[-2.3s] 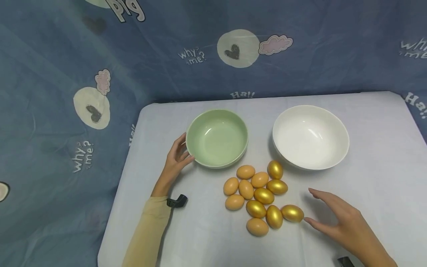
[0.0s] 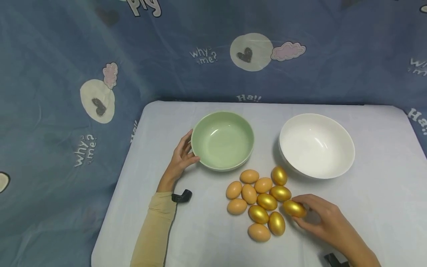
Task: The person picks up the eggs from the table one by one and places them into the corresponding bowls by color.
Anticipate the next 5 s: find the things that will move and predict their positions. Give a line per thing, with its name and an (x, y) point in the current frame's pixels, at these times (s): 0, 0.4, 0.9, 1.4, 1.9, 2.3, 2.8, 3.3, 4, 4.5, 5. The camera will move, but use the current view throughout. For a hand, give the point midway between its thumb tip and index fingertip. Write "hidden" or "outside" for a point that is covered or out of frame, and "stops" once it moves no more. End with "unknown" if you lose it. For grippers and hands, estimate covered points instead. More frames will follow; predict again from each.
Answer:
golden egg: (294, 209) (283, 199) (268, 182) (254, 164) (237, 151) (223, 143) (215, 137) (211, 131) (210, 130) (210, 133) (210, 136)
right hand: (283, 210) (274, 201) (260, 184) (247, 167) (230, 152) (216, 144) (208, 138) (205, 131) stops

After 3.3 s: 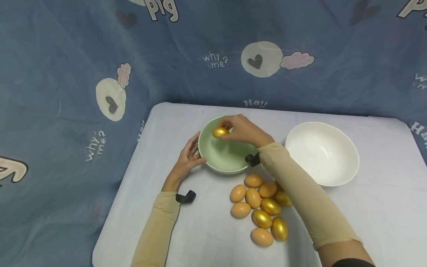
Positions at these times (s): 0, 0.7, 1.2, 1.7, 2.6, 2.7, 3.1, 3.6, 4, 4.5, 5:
right hand: (213, 133) (211, 134) (212, 135) (211, 133) (227, 141) (229, 145) (240, 163) (253, 190) (266, 207) (273, 221) (270, 228)

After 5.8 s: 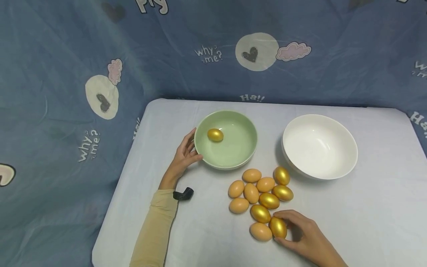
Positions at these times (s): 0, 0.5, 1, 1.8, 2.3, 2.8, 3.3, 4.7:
golden egg: (278, 227) (279, 226) (280, 221) (272, 205) (264, 190) (256, 176) (244, 157) (220, 124)
right hand: (267, 227) (268, 225) (270, 221) (262, 205) (255, 190) (246, 177) (234, 158) (212, 123)

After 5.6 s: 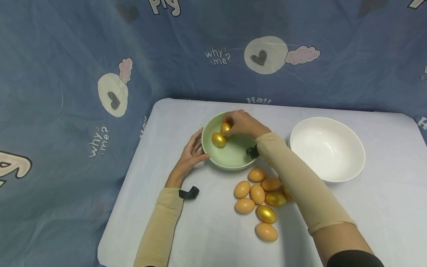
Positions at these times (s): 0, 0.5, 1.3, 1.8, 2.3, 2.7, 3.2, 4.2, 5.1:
right hand: (217, 130) (217, 132) (225, 127) (234, 135) (241, 153) (256, 173) (277, 189) (285, 198) (285, 195)

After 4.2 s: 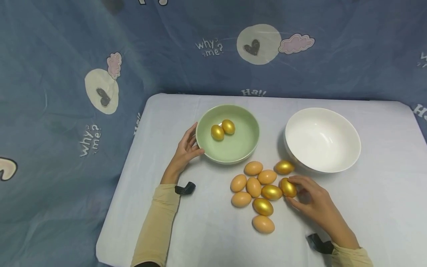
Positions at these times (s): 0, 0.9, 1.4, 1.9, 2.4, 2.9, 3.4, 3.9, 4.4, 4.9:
golden egg: (288, 188) (288, 185) (282, 177) (268, 168) (258, 154) (245, 140) (236, 129) (228, 119) (224, 115) (218, 119)
right hand: (281, 190) (281, 188) (275, 181) (262, 171) (251, 157) (238, 142) (228, 131) (222, 119) (216, 116) (210, 119)

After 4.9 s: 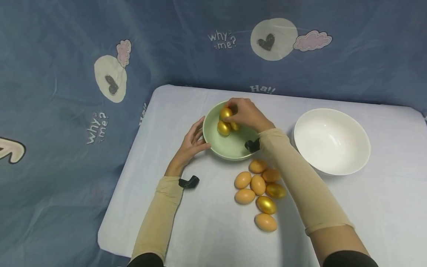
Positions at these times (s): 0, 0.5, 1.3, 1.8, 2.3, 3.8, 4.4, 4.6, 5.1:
right hand: (218, 115) (218, 120) (226, 117) (232, 130) (248, 149) (269, 197) (269, 197) (270, 196) (272, 189)

